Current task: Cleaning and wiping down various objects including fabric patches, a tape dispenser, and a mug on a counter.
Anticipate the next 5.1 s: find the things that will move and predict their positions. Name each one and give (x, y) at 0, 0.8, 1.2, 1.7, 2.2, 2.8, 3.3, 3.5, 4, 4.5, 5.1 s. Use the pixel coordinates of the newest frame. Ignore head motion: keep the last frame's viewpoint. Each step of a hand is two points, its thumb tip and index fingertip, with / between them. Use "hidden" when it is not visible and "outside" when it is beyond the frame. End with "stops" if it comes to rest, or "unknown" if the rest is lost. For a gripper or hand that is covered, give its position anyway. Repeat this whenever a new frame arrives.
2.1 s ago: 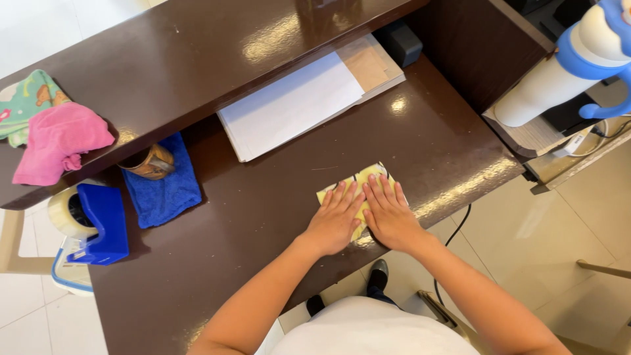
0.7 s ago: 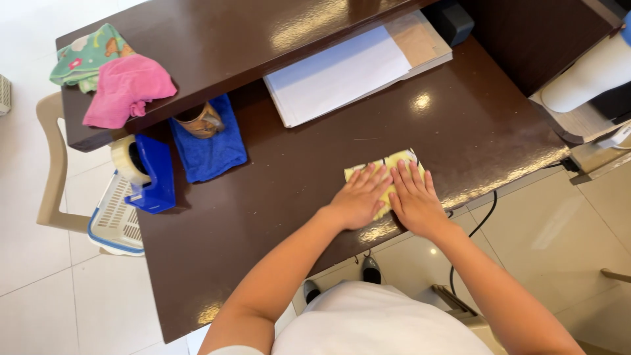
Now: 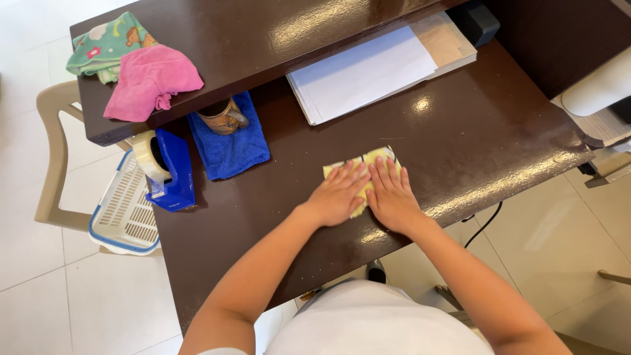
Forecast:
yellow patterned cloth: (365, 180) (310, 177) (329, 219) (304, 258) (260, 233) (271, 231) stops
pink cloth: (150, 81) (150, 81) (150, 81) (150, 81) (150, 81) (150, 81) (162, 73) (163, 70) (203, 72) (374, 169) (413, 182)
left hand: (361, 200)/(367, 176) (309, 197)/(309, 171) (323, 244)/(329, 216) (290, 288)/(301, 258) (252, 259)/(255, 228) (126, 147)/(131, 140) (144, 103)/(128, 81) (139, 85)/(131, 72) (157, 90)/(165, 75) (325, 180)/(339, 177) (398, 173)/(383, 150)
right hand: (368, 192)/(373, 168) (315, 186)/(315, 162) (333, 235)/(334, 207) (306, 283)/(311, 248) (263, 252)/(265, 221) (191, 172)/(202, 172) (151, 115)/(149, 112) (140, 98)/(138, 94) (174, 80)/(192, 57) (364, 161)/(372, 141) (436, 182)/(441, 162)

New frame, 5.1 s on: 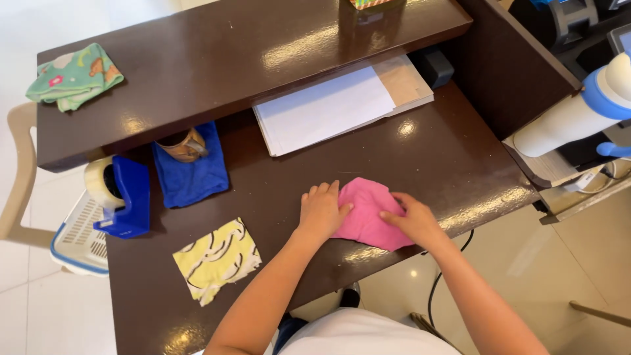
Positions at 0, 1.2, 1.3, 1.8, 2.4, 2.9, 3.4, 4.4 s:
pink cloth: (370, 213) (390, 210) (398, 202) (471, 180) (466, 188) (461, 202) (474, 195) (472, 174)
left hand: (347, 207)/(336, 184) (423, 232)/(420, 194) (436, 225)/(430, 184) (511, 197)/(509, 157) (507, 210)/(490, 160) (493, 231)/(482, 176) (495, 207)/(488, 159) (498, 185)/(485, 141)
right hand: (382, 217)/(390, 197) (426, 211)/(431, 183) (438, 202)/(443, 173) (525, 172)/(522, 149) (520, 194)/(511, 165) (496, 208)/(492, 177) (490, 183)/(494, 158) (490, 162)/(489, 140)

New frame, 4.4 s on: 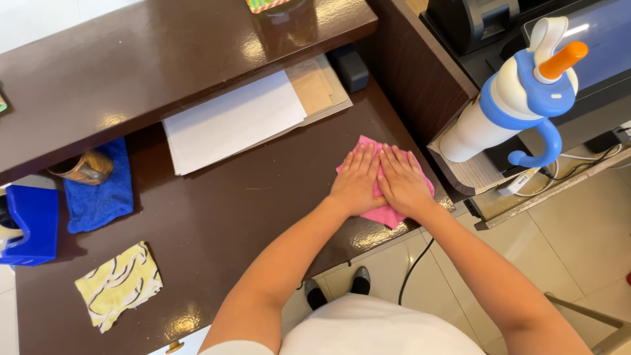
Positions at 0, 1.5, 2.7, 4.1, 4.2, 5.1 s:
pink cloth: (383, 180) (374, 158) (386, 190) (324, 209) (325, 215) (337, 164)
left hand: (387, 200)/(377, 153) (373, 169)/(371, 131) (384, 193)/(387, 165) (324, 219)/(312, 182) (323, 232)/(315, 192) (336, 158)/(330, 138)
right hand: (379, 177)/(381, 152) (373, 156)/(374, 129) (385, 193)/(390, 165) (324, 209)/(322, 187) (327, 220)/(325, 196) (335, 162)/(335, 138)

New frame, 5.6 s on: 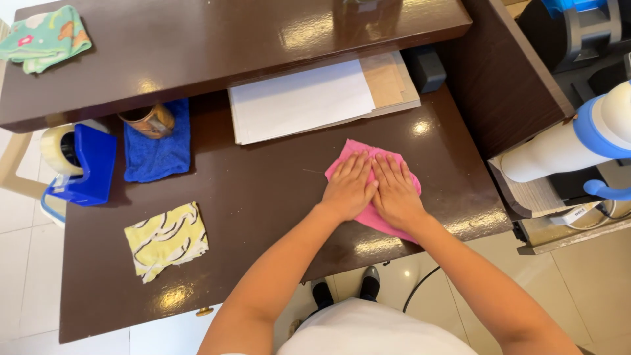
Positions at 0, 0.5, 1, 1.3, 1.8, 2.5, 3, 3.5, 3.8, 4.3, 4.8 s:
pink cloth: (375, 186) (370, 226) (363, 180) (356, 171) (344, 213) (335, 199) (304, 171) (291, 172) (322, 163) (376, 153) (437, 144)
left hand: (375, 184)/(368, 161) (363, 243)/(365, 214) (359, 193)/(354, 157) (354, 184)/(348, 149) (343, 225)/(334, 194) (328, 204)/(324, 176) (299, 179)/(289, 153) (288, 188)/(275, 153) (322, 180)/(307, 145) (379, 171)/(361, 135) (440, 163)/(425, 124)
right hand: (375, 188)/(375, 161) (371, 236)/(373, 207) (360, 176)/(362, 151) (354, 168)/(354, 144) (344, 213)/(338, 187) (331, 194)/(328, 167) (298, 169)/(292, 144) (288, 170)/(280, 150) (319, 160)/(316, 142) (374, 149)/(369, 134) (437, 138)/(434, 125)

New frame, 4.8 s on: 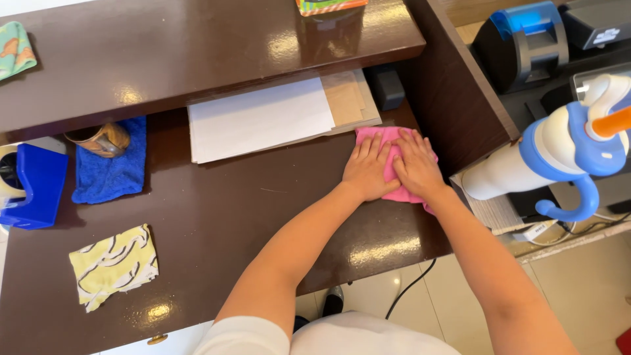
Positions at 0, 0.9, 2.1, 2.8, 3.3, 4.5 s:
yellow patterned cloth: (114, 264) (114, 264) (114, 264) (114, 264) (114, 264) (94, 267)
pink cloth: (396, 164) (306, 232) (270, 256) (217, 213) (216, 260) (190, 223)
left hand: (398, 183)/(386, 143) (298, 252)/(300, 206) (256, 285)/(263, 242) (212, 221)/(214, 186) (207, 282)/(210, 246) (73, 291)/(82, 259)
right hand: (397, 158)/(395, 144) (303, 234)/(309, 207) (258, 280)/(273, 238) (204, 215)/(219, 185) (212, 280)/(210, 247) (84, 294)/(77, 273)

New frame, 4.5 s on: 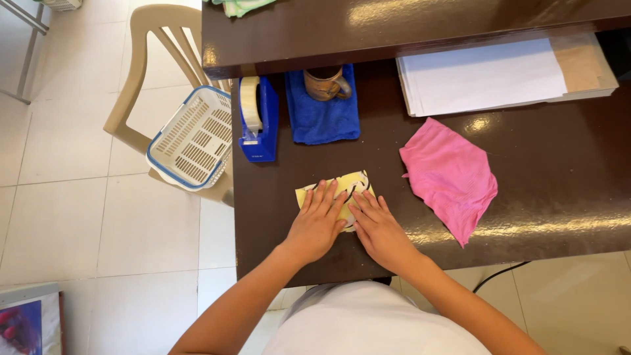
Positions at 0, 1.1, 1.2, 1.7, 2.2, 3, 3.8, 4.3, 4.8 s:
yellow patterned cloth: (337, 203) (331, 186) (347, 185) (329, 189) (319, 194) stops
pink cloth: (450, 177) (450, 177) (450, 177) (450, 177) (450, 177) (450, 177) (392, 163) (291, 195) (221, 162)
left hand: (343, 222)/(344, 193) (339, 204)/(341, 176) (355, 203)/(358, 175) (335, 204)/(339, 177) (328, 211)/(332, 184) (343, 179)/(321, 198) (345, 173)/(348, 149) (298, 192)/(272, 150) (219, 155)/(208, 140)
right hand: (355, 226)/(347, 205) (343, 204)/(343, 192) (363, 194)/(358, 189) (333, 210)/(325, 205) (334, 197)/(327, 191) (413, 172)/(417, 160) (390, 160)/(404, 124) (279, 183)/(280, 143) (286, 139)/(283, 128)

